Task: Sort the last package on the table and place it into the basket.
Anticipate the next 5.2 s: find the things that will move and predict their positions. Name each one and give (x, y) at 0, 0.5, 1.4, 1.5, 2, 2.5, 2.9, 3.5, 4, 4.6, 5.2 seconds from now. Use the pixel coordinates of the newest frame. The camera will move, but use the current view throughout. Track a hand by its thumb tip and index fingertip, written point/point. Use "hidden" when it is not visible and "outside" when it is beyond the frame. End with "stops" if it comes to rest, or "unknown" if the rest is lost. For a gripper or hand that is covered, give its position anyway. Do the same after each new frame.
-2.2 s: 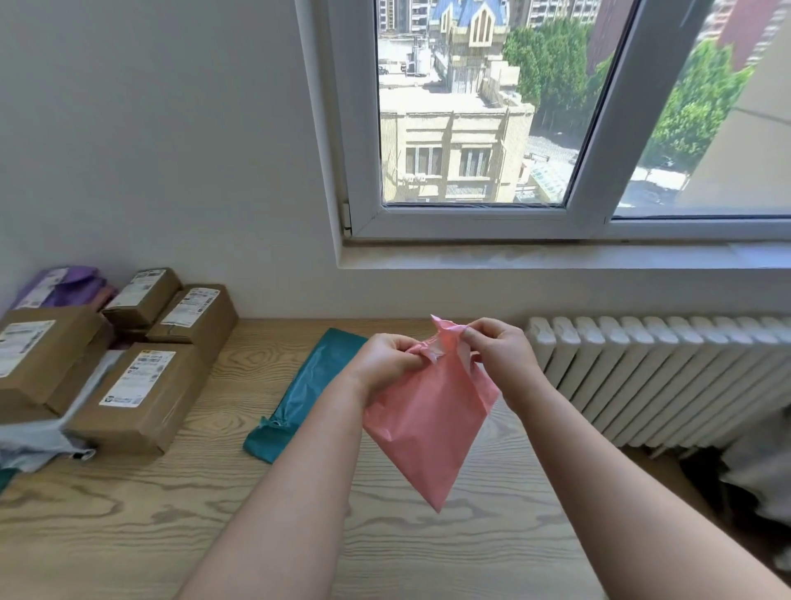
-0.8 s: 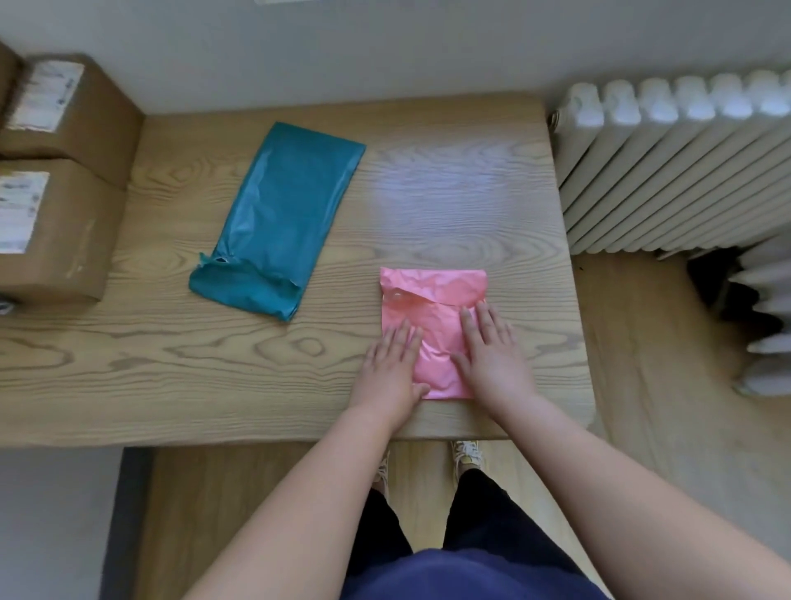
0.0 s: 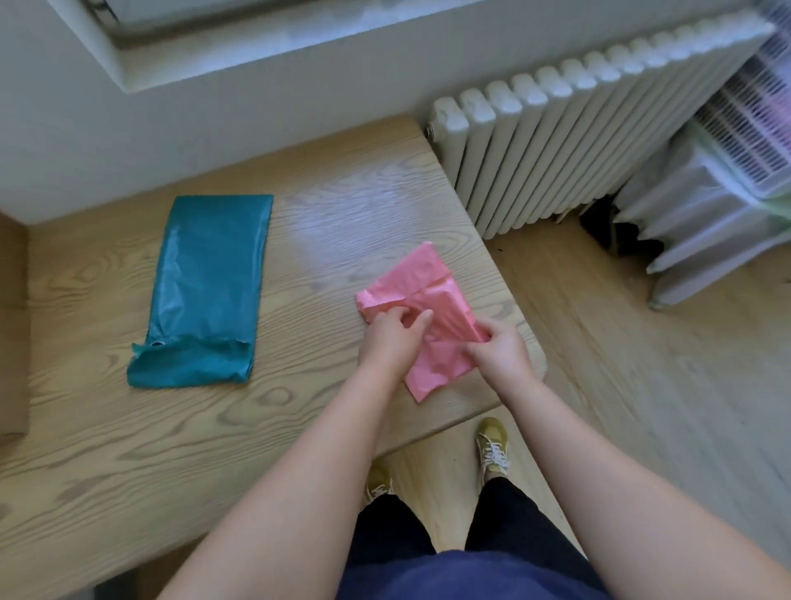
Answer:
pink mailer bag: (426, 320) (687, 246) outside outside outside outside outside outside outside hidden hidden
left hand: (430, 310)/(415, 314) (637, 257)/(634, 250) outside outside outside outside outside outside outside outside (617, 457)/(549, 474)
right hand: (467, 352)/(456, 325) (693, 298)/(688, 281) outside outside outside outside outside outside outside outside (567, 340)/(519, 325)

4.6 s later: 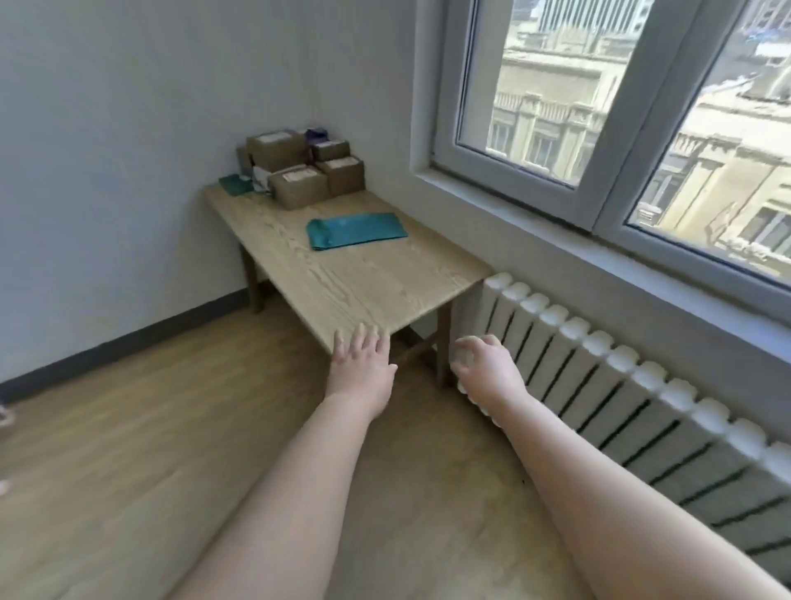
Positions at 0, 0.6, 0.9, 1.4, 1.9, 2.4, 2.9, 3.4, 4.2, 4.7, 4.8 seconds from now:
long teal mailer bag: (356, 230) (356, 230) (356, 230) (356, 230) (356, 230) (354, 237) (357, 226) (359, 201) (364, 184) stops
left hand: (392, 357)/(382, 323) (270, 261)/(264, 240) (256, 237)/(253, 221) (259, 221)/(267, 211) (288, 223)/(297, 218) (292, 225)/(308, 223) (308, 206)/(306, 214) (328, 141)/(341, 134) (333, 115)/(334, 119) (326, 101)/(338, 118) (325, 126)/(335, 139)
right hand: (456, 358)/(456, 338) (319, 263)/(324, 253) (292, 240)/(297, 232) (295, 227)/(306, 222) (315, 231)/(327, 231) (313, 246)/(316, 244) (324, 221)/(324, 219) (345, 145)/(339, 142) (347, 123)/(351, 128) (336, 122)/(341, 128) (341, 121)/(346, 127)

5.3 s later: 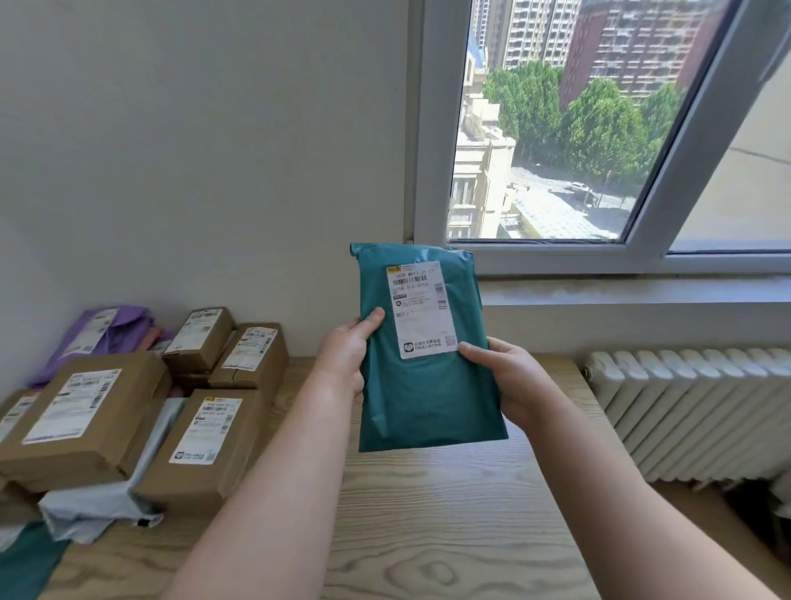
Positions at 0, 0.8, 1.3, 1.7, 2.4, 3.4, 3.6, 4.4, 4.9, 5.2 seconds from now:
long teal mailer bag: (426, 349) (414, 323) (416, 351) (417, 388) (426, 401) (411, 374) (389, 349) (343, 318) (324, 318) (338, 321)
left hand: (386, 311)/(388, 320) (386, 343)/(386, 349) (374, 330)/(364, 330) (388, 303)/(394, 306) (351, 279)/(360, 289) (397, 355)/(397, 351) (378, 356)/(370, 351) (377, 344)/(368, 338) (375, 347)/(365, 344) (362, 341)/(359, 338)
right hand: (458, 349)/(450, 346) (466, 355)/(461, 357) (467, 336)/(462, 326) (473, 312)/(469, 321) (458, 352)/(449, 352) (470, 361)/(459, 361) (476, 349)/(474, 322) (450, 344)/(462, 354) (445, 363)/(448, 370) (459, 362)/(459, 369)

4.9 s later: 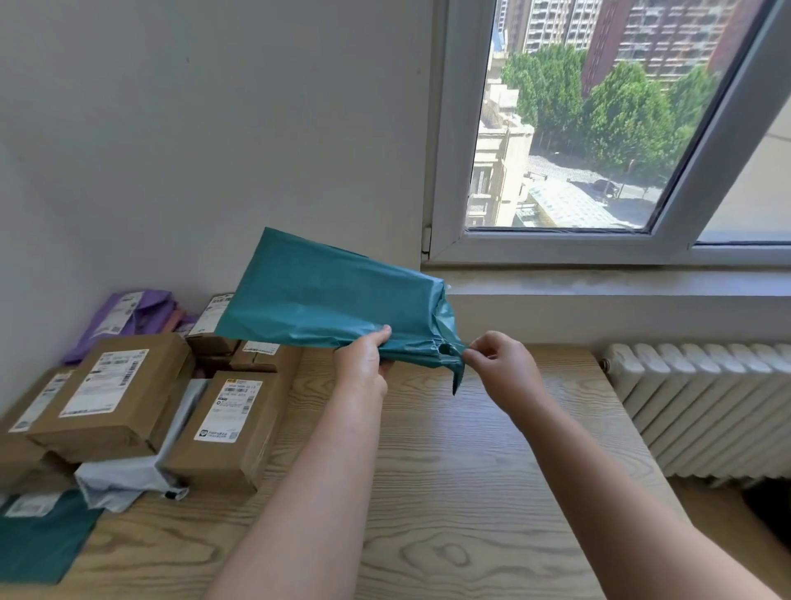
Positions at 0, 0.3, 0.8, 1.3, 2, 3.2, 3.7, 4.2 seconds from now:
long teal mailer bag: (344, 303) (356, 306) (450, 378) (759, 575) outside outside outside outside
left hand: (395, 332)/(386, 329) (382, 326)/(379, 323) (441, 374)/(449, 362) (713, 486)/(700, 480) outside outside outside outside
right hand: (466, 350)/(468, 356) (479, 349)/(479, 355) (571, 368)/(530, 395) outside outside outside outside outside

